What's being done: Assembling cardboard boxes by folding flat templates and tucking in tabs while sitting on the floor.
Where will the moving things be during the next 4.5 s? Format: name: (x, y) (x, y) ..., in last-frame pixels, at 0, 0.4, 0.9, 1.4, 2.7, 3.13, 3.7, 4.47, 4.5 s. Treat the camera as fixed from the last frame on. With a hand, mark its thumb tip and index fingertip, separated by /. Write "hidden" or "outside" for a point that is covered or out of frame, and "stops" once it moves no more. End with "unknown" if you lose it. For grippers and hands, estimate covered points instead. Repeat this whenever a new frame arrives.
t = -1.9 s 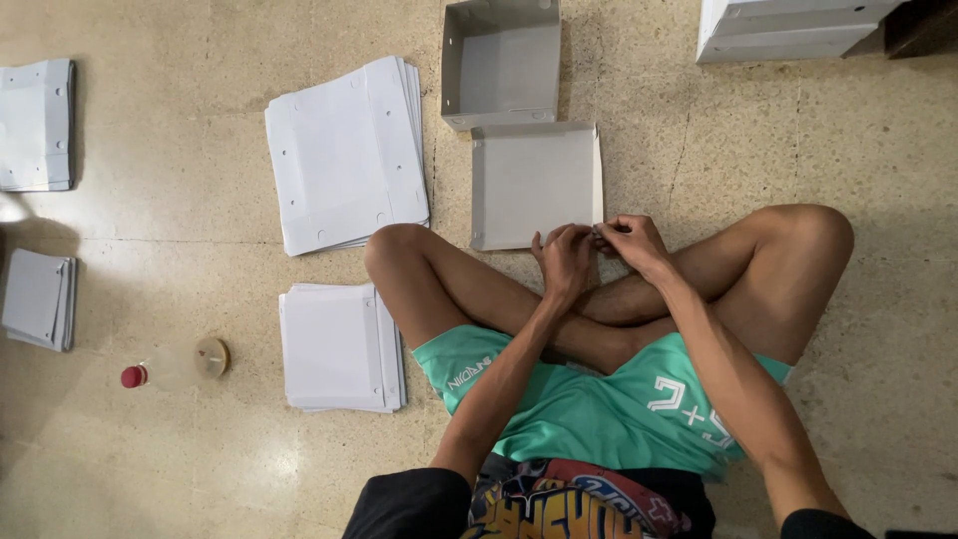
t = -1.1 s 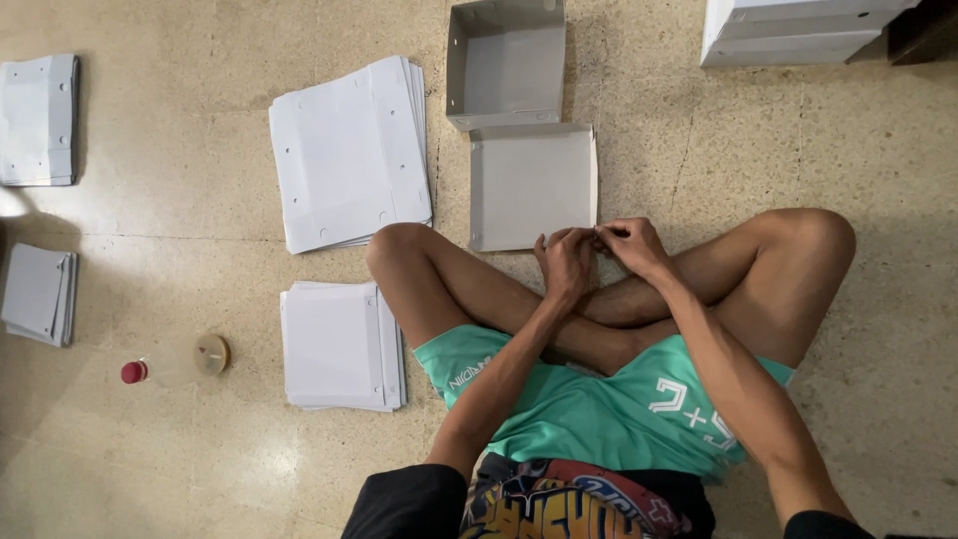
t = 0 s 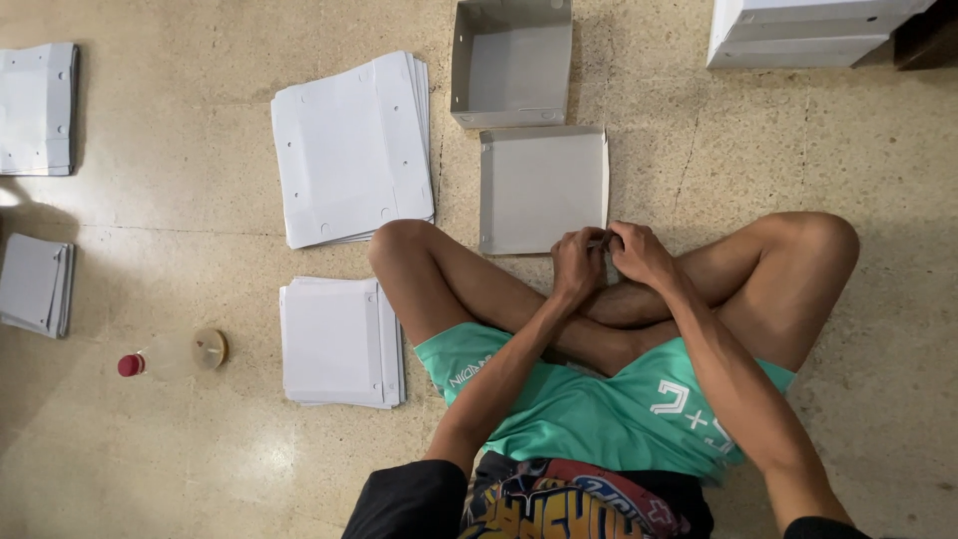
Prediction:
shallow cardboard box lid: (543, 190) (558, 192) (559, 192) (564, 192) (565, 227) stops
left hand: (596, 250)/(603, 236) (607, 257)/(594, 235) (560, 238)/(545, 216) (490, 221)/(481, 218) (507, 174)/(511, 172) (510, 173)/(509, 171) (515, 169)/(509, 159) (522, 168)/(516, 171) (523, 168)/(516, 171)
right hand: (615, 235)/(615, 245) (599, 241)/(629, 255) (602, 242)/(625, 254) (600, 245)/(624, 250) (620, 205)/(632, 188) (625, 172)/(621, 169) stops

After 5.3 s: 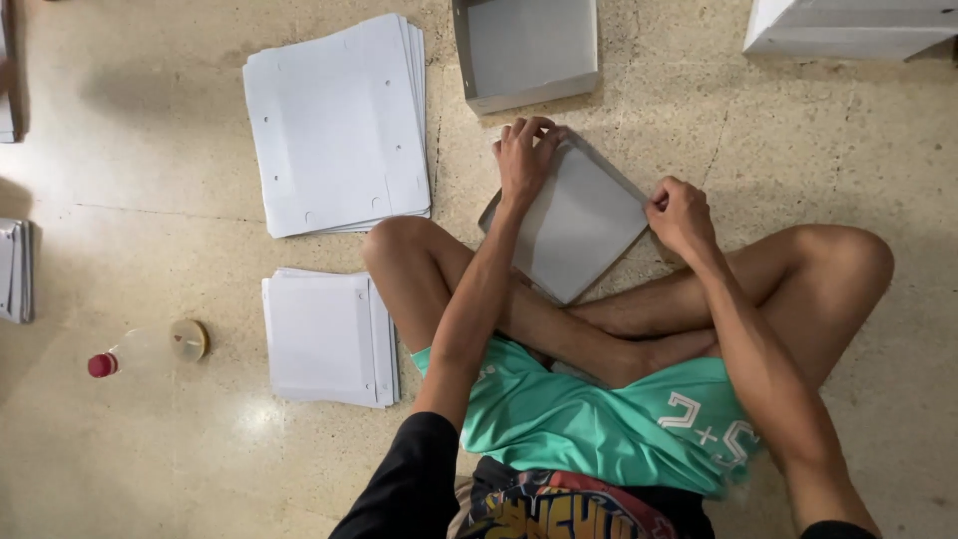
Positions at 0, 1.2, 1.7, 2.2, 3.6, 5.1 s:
shallow cardboard box lid: (567, 216) (575, 180) (571, 176) (562, 170) (568, 175) (589, 180)
left hand: (565, 134)/(553, 128) (616, 259)/(611, 245) (619, 252)/(619, 248) (606, 238)/(610, 234) (602, 247)/(613, 242) (520, 218)/(497, 209)
right hand: (651, 207)/(656, 205) (623, 240)/(633, 242) (625, 227)/(630, 239) (623, 228)/(620, 236) (622, 242)/(620, 246) (633, 245)/(642, 265)

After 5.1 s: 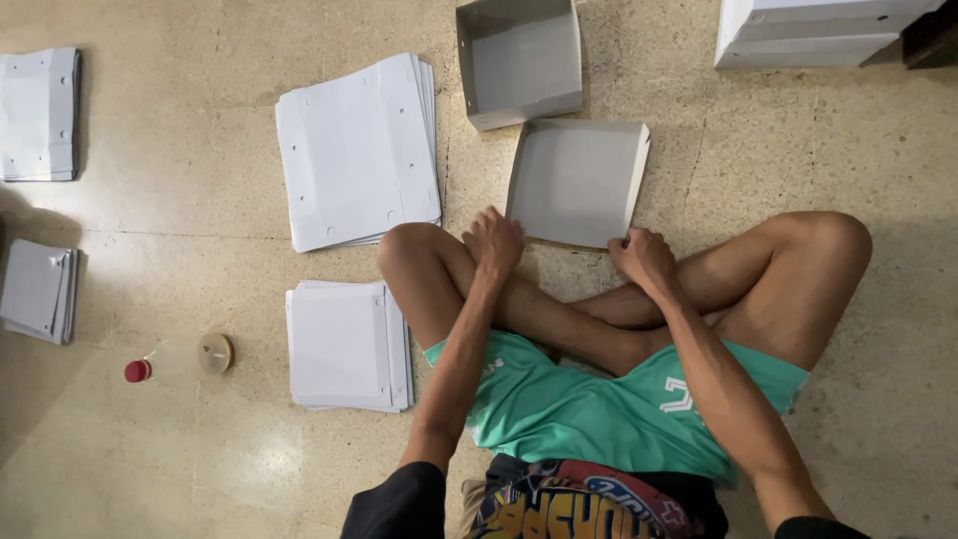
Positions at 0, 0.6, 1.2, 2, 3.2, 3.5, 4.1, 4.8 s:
shallow cardboard box lid: (578, 184) (582, 191) (585, 190) (590, 158) (586, 173) (585, 194) (584, 202) (578, 204)
left hand: (517, 224)/(496, 217) (523, 240)/(517, 249) (524, 238)/(520, 246) (538, 229)/(528, 205) (530, 231)/(527, 234) (525, 245)/(517, 250) (525, 255)/(519, 259) (542, 221)/(524, 215)
right hand: (621, 239)/(630, 257) (631, 243)/(640, 260) (633, 241)/(643, 256) (642, 220)/(653, 192) (637, 223)/(646, 221) (640, 250)/(648, 251) (641, 253)/(648, 264) (641, 253)/(646, 266)

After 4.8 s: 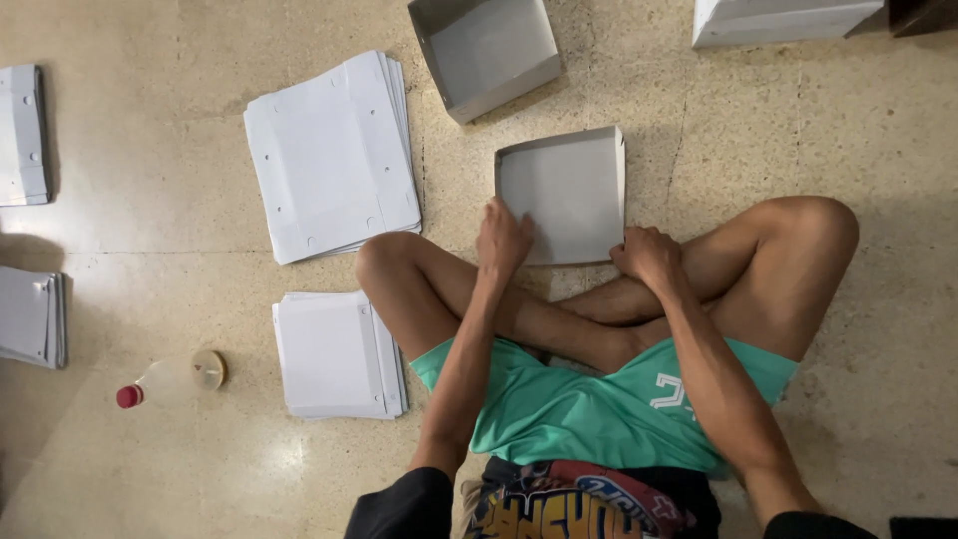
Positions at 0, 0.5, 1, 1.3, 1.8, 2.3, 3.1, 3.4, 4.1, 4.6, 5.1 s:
shallow cardboard box lid: (560, 196) (548, 207) (544, 207) (538, 216) (536, 218) (537, 218) (539, 225) (540, 228) (563, 221) (571, 217) (574, 221)
left hand: (523, 218)/(504, 212) (615, 128)/(599, 169) (592, 142)/(592, 147) (596, 168)/(597, 164) (592, 177)/(596, 172) (596, 180)/(599, 174) (594, 193)/(598, 172) (586, 193)/(592, 179) (503, 186)/(497, 168) (509, 174)/(522, 161) (511, 176)/(525, 168)
right hand: (627, 244)/(632, 257) (612, 238)/(626, 263) (611, 238)/(621, 261) (605, 218)/(612, 224) (612, 174)/(608, 178) (609, 172)/(606, 176) (600, 175)/(596, 168) (594, 171)/(600, 172) (612, 158)/(601, 150) (619, 153)/(601, 148) (621, 159)/(610, 157)

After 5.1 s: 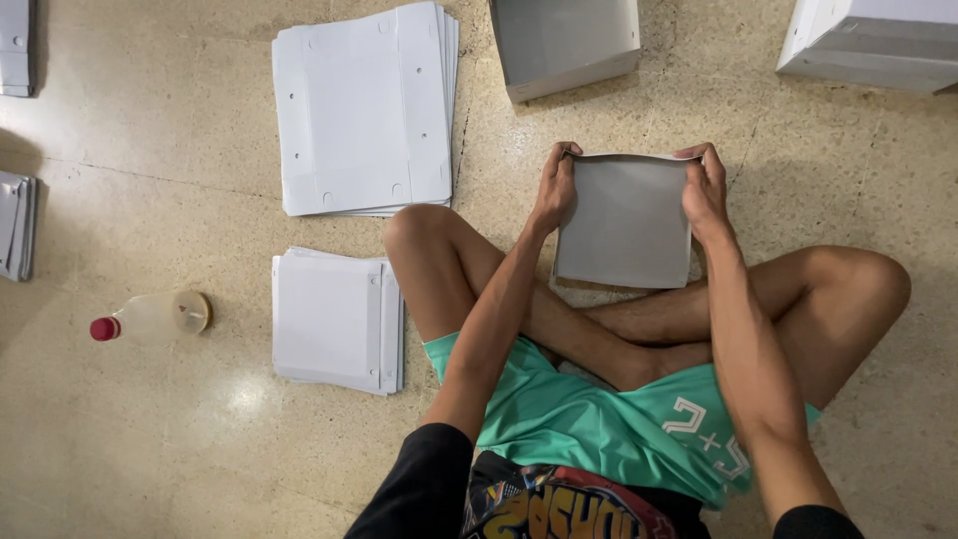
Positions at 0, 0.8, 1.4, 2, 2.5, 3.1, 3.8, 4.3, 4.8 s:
shallow cardboard box lid: (623, 220) (623, 220) (624, 220) (624, 184) (617, 224) (615, 227) (618, 199) (642, 203) (615, 220)
left hand: (567, 159)/(584, 153) (569, 160)/(584, 156) (569, 159)/(587, 154) (537, 164)/(546, 150) (553, 170)/(546, 151) (553, 154)/(573, 152) (524, 169)/(533, 167) (553, 195)/(562, 183) (554, 153)/(575, 130)
right hand: (689, 164)/(677, 159) (689, 167)/(677, 162) (689, 166)/(677, 163) (697, 157)/(698, 130) (705, 164)/(680, 161) (704, 157)/(673, 162) (698, 167)/(688, 156) (751, 164)/(729, 152) (708, 166)/(675, 144)

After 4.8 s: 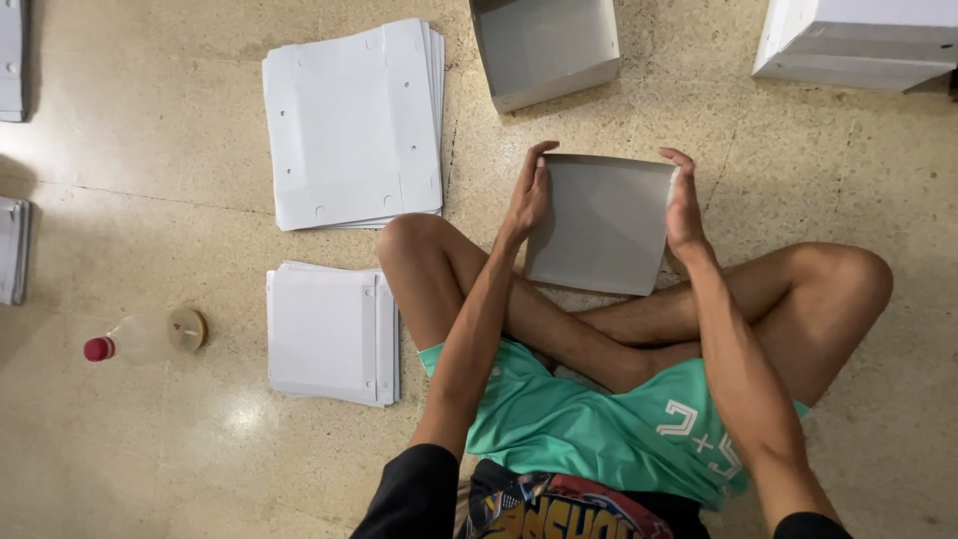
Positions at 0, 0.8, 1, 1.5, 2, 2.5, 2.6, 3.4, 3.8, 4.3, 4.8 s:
shallow cardboard box lid: (600, 225) (604, 228) (603, 230) (614, 186) (609, 220) (613, 230) (612, 230) (627, 176) (655, 166) (700, 125) (727, 114)
deep cardboard box base: (545, 40) (545, 40) (545, 40) (545, 40) (545, 40) (545, 40) (545, 40) (545, 40) (545, 40) (545, 40) (570, 94)
left hand: (539, 163)/(558, 140) (539, 163)/(560, 162) (539, 164)/(558, 165) (524, 169)/(532, 183) (543, 163)/(556, 137) (546, 166)/(563, 166) (547, 166)/(563, 166) (533, 165)/(548, 153) (551, 157)/(563, 149) (575, 101)/(573, 59) (610, 159)/(618, 152)
right hand: (685, 168)/(653, 149) (678, 163)/(649, 165) (677, 161)/(652, 165) (708, 160)/(698, 147) (691, 161)/(674, 139) (691, 164)/(666, 158) (690, 166)/(668, 160) (611, 222)/(568, 239) (630, 225)/(595, 224) (695, 185)/(654, 194) (715, 167)/(684, 151)

